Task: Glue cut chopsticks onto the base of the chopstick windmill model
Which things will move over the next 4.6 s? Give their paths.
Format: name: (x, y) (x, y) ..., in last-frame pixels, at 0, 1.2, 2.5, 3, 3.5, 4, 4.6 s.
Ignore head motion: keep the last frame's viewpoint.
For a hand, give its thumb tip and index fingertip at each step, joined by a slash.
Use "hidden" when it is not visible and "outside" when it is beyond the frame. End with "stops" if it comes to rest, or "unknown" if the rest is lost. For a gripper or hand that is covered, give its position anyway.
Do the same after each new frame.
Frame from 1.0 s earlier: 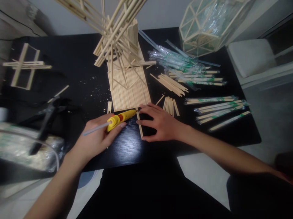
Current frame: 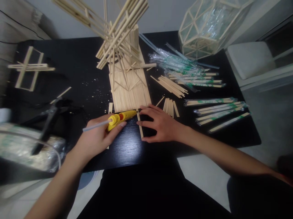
yellow hot glue gun: (120, 118) hidden (86, 105) stops

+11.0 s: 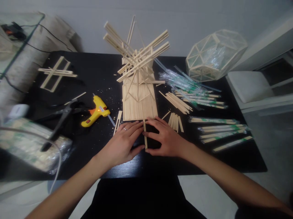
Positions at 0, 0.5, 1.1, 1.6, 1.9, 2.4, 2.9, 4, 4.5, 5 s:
left hand: (143, 145)/(148, 129) (143, 145)/(147, 130) (143, 145)/(145, 129) (136, 136)/(137, 127) (138, 137)/(141, 128) (139, 135)/(143, 126) (138, 136)/(143, 126) (134, 130)/(137, 123) (137, 124)/(137, 126) (137, 127)/(140, 130)

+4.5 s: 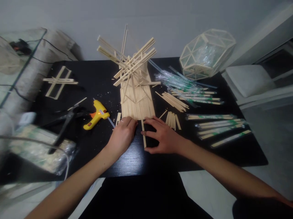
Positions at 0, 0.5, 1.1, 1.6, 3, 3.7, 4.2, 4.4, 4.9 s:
left hand: (136, 124)/(136, 126) (136, 128)/(139, 130) (126, 130)/(123, 131) (133, 131)/(137, 128) (112, 117)/(113, 114) (114, 124)/(112, 125) (110, 122)/(113, 117) (114, 126)/(120, 119) (110, 141)/(119, 133)
right hand: (145, 148)/(141, 134) (145, 148)/(141, 134) (145, 148)/(141, 134) (145, 148)/(141, 134) (145, 148)/(141, 134) (145, 148)/(141, 134) (145, 148)/(141, 133) (145, 150)/(141, 133) (135, 150)/(132, 143)

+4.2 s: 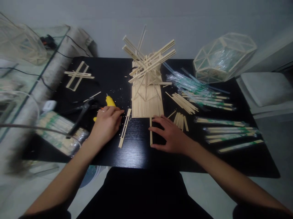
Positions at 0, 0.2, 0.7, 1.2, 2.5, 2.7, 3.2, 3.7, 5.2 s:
slotted strip of glued chopsticks: (125, 128) (125, 128) (125, 128) (125, 128) (127, 126) (128, 125) (124, 124) (126, 106) (126, 105)
left hand: (121, 116)/(124, 112) (124, 120)/(130, 114) (120, 133)/(128, 127) (113, 143)/(123, 138) (128, 147)/(128, 135) (129, 145)/(128, 136) (127, 142)/(123, 134) (122, 121)/(122, 117) (114, 136)/(116, 137)
right hand: (152, 145)/(149, 129) (152, 146)/(149, 130) (143, 144)/(140, 138) (125, 151)/(126, 150) (135, 143)/(135, 145) (137, 143)/(137, 144) (137, 144)/(136, 144) (129, 139)/(127, 136) (119, 136)/(120, 138)

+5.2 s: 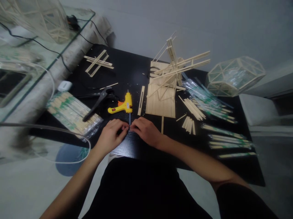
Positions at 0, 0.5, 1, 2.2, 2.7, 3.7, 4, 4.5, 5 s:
left hand: (127, 127)/(128, 128) (127, 127)/(128, 128) (128, 128)/(129, 127) (130, 130)/(130, 130) (131, 129)/(130, 131) (154, 128)/(157, 126) (151, 127)/(154, 125) (147, 123)/(149, 122) (141, 98)/(142, 97)
right hand: (131, 128)/(131, 130) (132, 128)/(130, 135) (245, 75)/(244, 74) (136, 128)/(136, 129) (138, 123)/(138, 128) (240, 74)/(229, 79) (265, 68)/(248, 72) (254, 73)/(253, 74) (215, 91)/(223, 86)

